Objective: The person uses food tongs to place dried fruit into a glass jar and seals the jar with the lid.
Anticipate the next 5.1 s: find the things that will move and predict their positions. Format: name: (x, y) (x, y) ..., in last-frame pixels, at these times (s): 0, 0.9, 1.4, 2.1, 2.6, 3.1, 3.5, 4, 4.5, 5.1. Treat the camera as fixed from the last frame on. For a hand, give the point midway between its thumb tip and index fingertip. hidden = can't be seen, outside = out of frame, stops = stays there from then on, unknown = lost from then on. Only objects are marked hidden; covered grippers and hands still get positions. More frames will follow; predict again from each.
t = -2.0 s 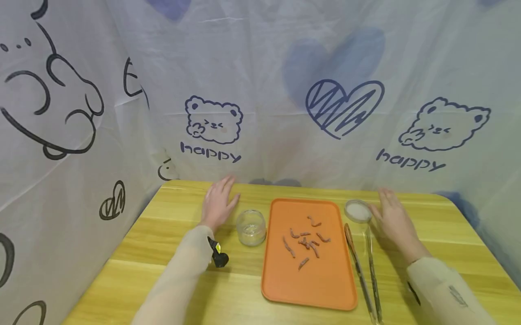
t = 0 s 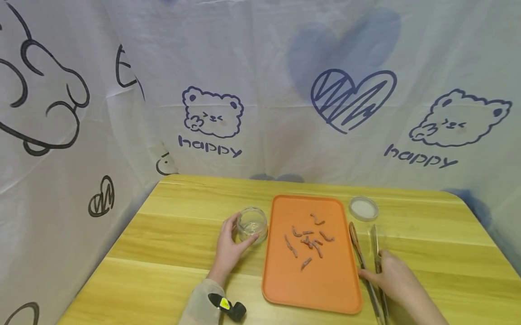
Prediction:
metal food tongs: (372, 273) (390, 260) (387, 253) (384, 252) (383, 254) (379, 249) (367, 234) (323, 216) (306, 219) (302, 220)
dried fruit strip: (326, 237) (326, 237) (326, 237) (326, 237) (324, 237) (319, 234) (307, 219) (266, 209) (250, 217) (248, 219)
right hand: (360, 258) (378, 250) (369, 243) (363, 245) (362, 246) (358, 243) (347, 228) (309, 213) (292, 218) (286, 220)

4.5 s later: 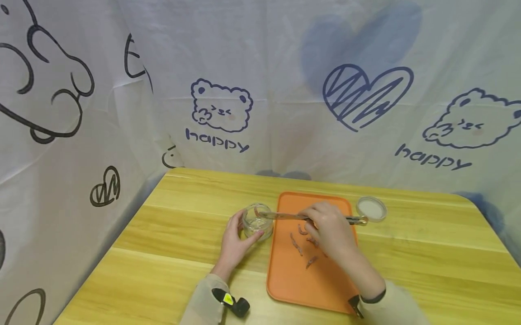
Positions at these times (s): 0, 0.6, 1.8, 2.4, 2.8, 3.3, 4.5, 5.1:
metal food tongs: (313, 218) (309, 218) (353, 217) (371, 230) (375, 232) (375, 234) (373, 232) (372, 223)
curled dried fruit strip: (323, 219) (323, 219) (323, 219) (323, 219) (323, 219) (322, 218) (322, 213) (318, 204)
right hand: (299, 216) (293, 218) (335, 212) (353, 224) (359, 225) (358, 227) (358, 225) (355, 218)

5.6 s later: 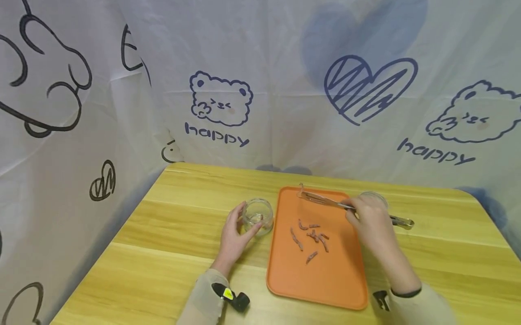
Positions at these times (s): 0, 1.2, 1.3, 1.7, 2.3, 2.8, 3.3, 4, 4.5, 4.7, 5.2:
metal food tongs: (356, 209) (311, 210) (310, 210) (310, 213) (318, 213) (331, 215) (350, 222) (370, 232) (368, 234) stops
curled dried fruit strip: (301, 190) (261, 212) (261, 215) (261, 218) (261, 218) (261, 218) (261, 218) hidden hidden hidden hidden
right hand: (339, 204) (298, 208) (297, 208) (297, 212) (305, 208) (317, 211) (334, 217) (353, 226) stops

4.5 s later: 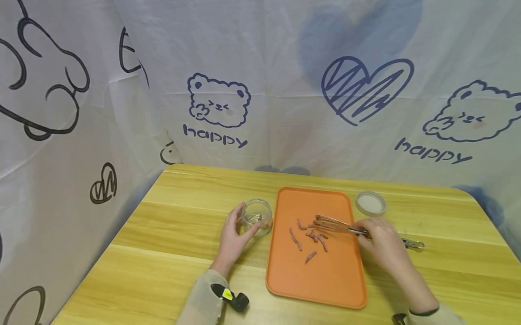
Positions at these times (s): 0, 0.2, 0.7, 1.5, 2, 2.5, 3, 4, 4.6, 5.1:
metal food tongs: (366, 234) (366, 234) (365, 235) (364, 233) (365, 228) (355, 219) (340, 210) (308, 212) (305, 213) (314, 215)
short dried fruit strip: (313, 226) (313, 226) (312, 226) (312, 223) (311, 217) (300, 209) (285, 203) (255, 213) (254, 218) hidden
right hand: (350, 227) (350, 227) (349, 229) (348, 227) (349, 222) (339, 215) (324, 207) (295, 211) (291, 211) (301, 212)

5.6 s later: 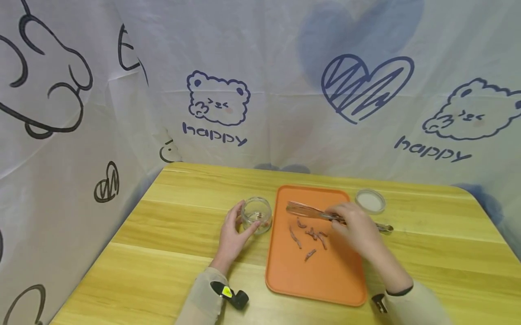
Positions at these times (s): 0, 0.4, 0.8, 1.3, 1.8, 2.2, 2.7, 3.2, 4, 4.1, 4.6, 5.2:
metal food tongs: (338, 218) (358, 226) (372, 234) (375, 241) (375, 242) (376, 242) (375, 241) (375, 234) (338, 204) (332, 201) (308, 203) (304, 208)
long dried fruit strip: (322, 241) (322, 241) (322, 241) (322, 241) (324, 239) (324, 239) (324, 237) (324, 231) (289, 202) (284, 200) (261, 205) (259, 209)
right hand: (323, 215) (341, 221) (354, 229) (356, 235) (357, 236) (358, 236) (357, 235) (358, 227) (324, 201) (318, 200) (296, 200) (291, 206)

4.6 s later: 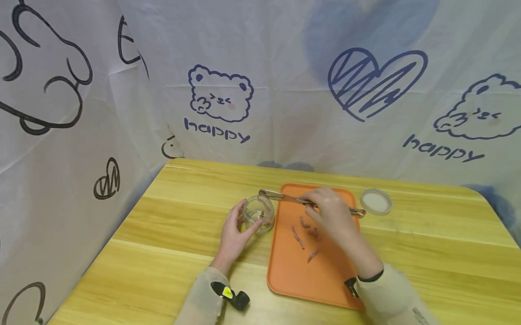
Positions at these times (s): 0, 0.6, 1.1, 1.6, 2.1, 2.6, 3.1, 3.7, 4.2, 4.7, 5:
metal food tongs: (312, 203) (307, 209) (310, 211) (332, 217) (356, 231) (369, 240) (372, 245) (373, 247) (374, 246) (380, 239) (379, 232)
knobbly dried fruit strip: (314, 233) (314, 233) (314, 233) (314, 233) (314, 233) (314, 233) (314, 233) (313, 234) (313, 233) (315, 223) (314, 216)
right hand: (300, 200) (294, 206) (298, 208) (319, 214) (339, 226) (351, 232) (353, 239) (354, 242) (354, 241) (360, 233) (359, 227)

